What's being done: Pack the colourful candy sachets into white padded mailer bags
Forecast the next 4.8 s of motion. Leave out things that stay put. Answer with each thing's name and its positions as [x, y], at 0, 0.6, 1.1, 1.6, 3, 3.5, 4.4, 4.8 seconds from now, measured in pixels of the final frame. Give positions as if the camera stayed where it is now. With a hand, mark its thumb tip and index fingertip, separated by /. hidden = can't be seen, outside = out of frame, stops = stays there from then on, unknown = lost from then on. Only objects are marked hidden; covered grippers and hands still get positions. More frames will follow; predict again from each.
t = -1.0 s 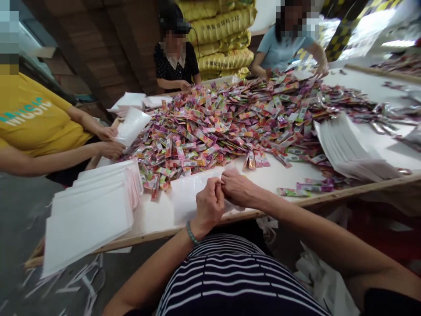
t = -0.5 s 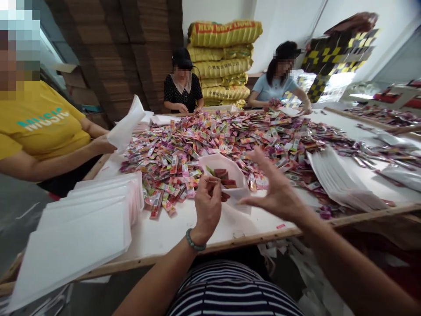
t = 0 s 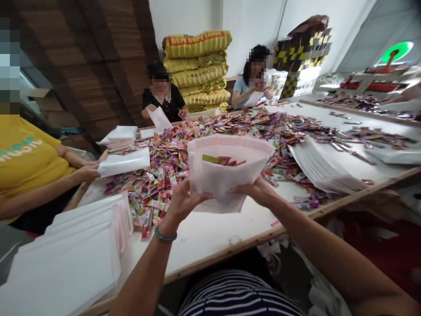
white padded mailer bag: [225, 174] [219, 195] [216, 191] [222, 191] [234, 236] [236, 241] [237, 246] [233, 247]
bunch of colourful candy sachets: [224, 162] [219, 200] hidden hidden hidden hidden hidden hidden
left hand: [210, 196]/[203, 182] [216, 211]/[212, 193] [219, 214]/[213, 197] [218, 203]/[216, 205] [217, 203]/[217, 200] [221, 210]/[217, 207] [205, 226]/[219, 217] [210, 221]/[208, 234]
right hand: [231, 190]/[228, 175] [241, 195]/[239, 172] unknown

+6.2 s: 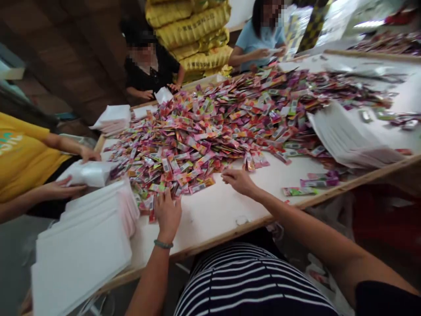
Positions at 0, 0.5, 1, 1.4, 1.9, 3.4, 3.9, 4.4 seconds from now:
bunch of colourful candy sachets: hidden hidden hidden [215, 180] [226, 193] [211, 225] [221, 224] [215, 225]
red candy sachet: hidden [153, 210] [153, 210] [156, 224] [159, 221] stops
left hand: [181, 197]/[175, 190] [202, 227]/[209, 218] [178, 213]/[180, 212] [185, 213]/[195, 201] [181, 219]/[187, 207] [201, 231]/[206, 222] [210, 230]/[217, 221] [208, 237]/[201, 210]
right hand: [222, 177]/[220, 180] [226, 194]/[222, 191] [201, 184]/[199, 175] [213, 186]/[215, 187] [228, 199]/[224, 197] [216, 182]/[214, 185] [237, 193]/[240, 188] [208, 210]/[206, 210]

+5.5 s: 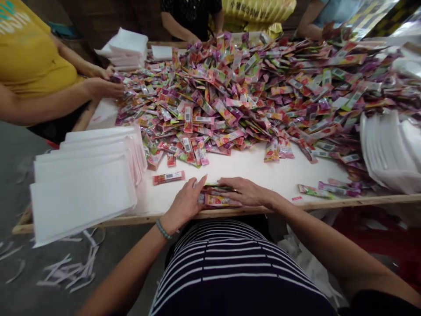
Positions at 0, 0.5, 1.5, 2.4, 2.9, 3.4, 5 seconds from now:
white padded mailer bag: [82, 197] [82, 197] [64, 215] [194, 171] [194, 170] [212, 165] [200, 191]
bunch of colourful candy sachets: [217, 195] [208, 193] [211, 191] [240, 192] [238, 172] [217, 144] hidden
left hand: [203, 202]/[206, 176] [197, 201]/[194, 179] [113, 199]/[112, 195] [227, 185]/[226, 190] [221, 158]/[216, 163] [198, 142]/[189, 148] [201, 200]/[198, 207]
right hand: [224, 195]/[215, 186] [215, 208]/[208, 180] [222, 196]/[208, 184] [228, 185]/[228, 188] [225, 159]/[233, 166] [225, 149]/[215, 133] [248, 174]/[240, 173]

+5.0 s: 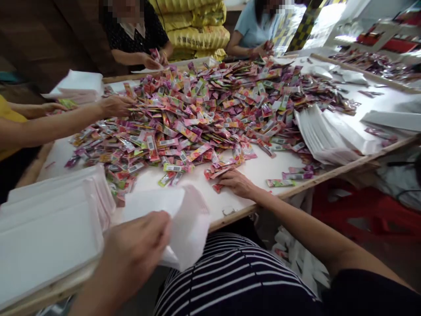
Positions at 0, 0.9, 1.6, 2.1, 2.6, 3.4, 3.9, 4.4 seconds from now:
white padded mailer bag: [172, 221] [163, 230] stops
bunch of colourful candy sachets: [217, 178] [222, 183] [218, 188] [227, 195] [229, 195] [228, 193] [228, 193] [225, 185]
left hand: [169, 234]/[167, 243] [214, 170]/[212, 163] [213, 215]/[209, 210] [219, 200]/[221, 193] [222, 203]/[221, 181] [219, 199]/[221, 187] stops
right hand: [223, 186]/[216, 187] [238, 193]/[231, 194] [223, 188]/[220, 186] [232, 164]/[228, 164] [219, 182]/[216, 185] [235, 155]/[240, 154] unknown

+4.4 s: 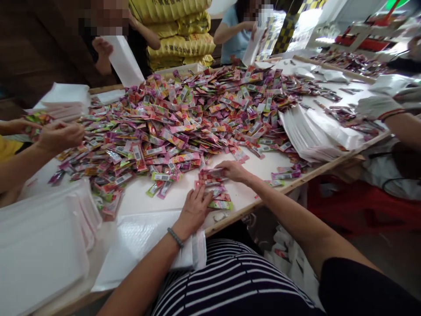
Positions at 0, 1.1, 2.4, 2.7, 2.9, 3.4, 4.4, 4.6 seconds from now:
white padded mailer bag: [150, 246] [152, 246] [162, 204] [176, 184] [181, 189] [178, 187] [220, 233] [225, 232]
bunch of colourful candy sachets: [216, 191] [215, 204] [141, 185] [178, 174] [170, 165] [183, 183] hidden hidden
left hand: [211, 207]/[212, 191] [181, 248]/[188, 242] [130, 205]/[126, 202] [176, 215]/[150, 202] [173, 210]/[155, 179] [179, 211]/[176, 195] [202, 190]/[200, 185] [208, 186]/[208, 183]
right hand: [223, 173]/[217, 171] [219, 214]/[207, 201] [186, 228]/[187, 152] [195, 199]/[194, 183] [191, 197]/[191, 187] [190, 203]/[189, 191] [233, 180]/[236, 185] [207, 182]/[202, 184]

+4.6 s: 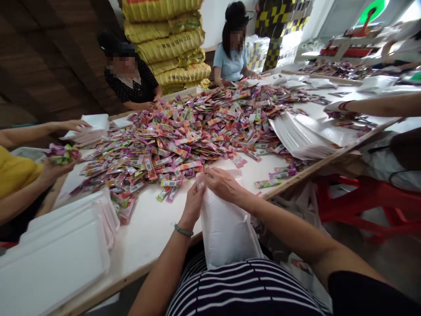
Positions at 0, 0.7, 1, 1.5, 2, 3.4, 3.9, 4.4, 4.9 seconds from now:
white padded mailer bag: [227, 224] [227, 217] [227, 219] [229, 220] [230, 223] [337, 34] hidden hidden hidden
purple candy sachet: hidden hidden hidden hidden hidden hidden hidden [193, 219] [196, 227]
green candy sachet: hidden hidden hidden hidden hidden hidden hidden [199, 203] [178, 201]
left hand: [209, 184]/[209, 182] [210, 186]/[207, 181] [212, 194]/[208, 189] [199, 204]/[207, 197] [198, 209]/[202, 210] [193, 202]/[192, 202] [160, 196]/[154, 189] [178, 225]/[183, 215] [179, 233]/[186, 226]

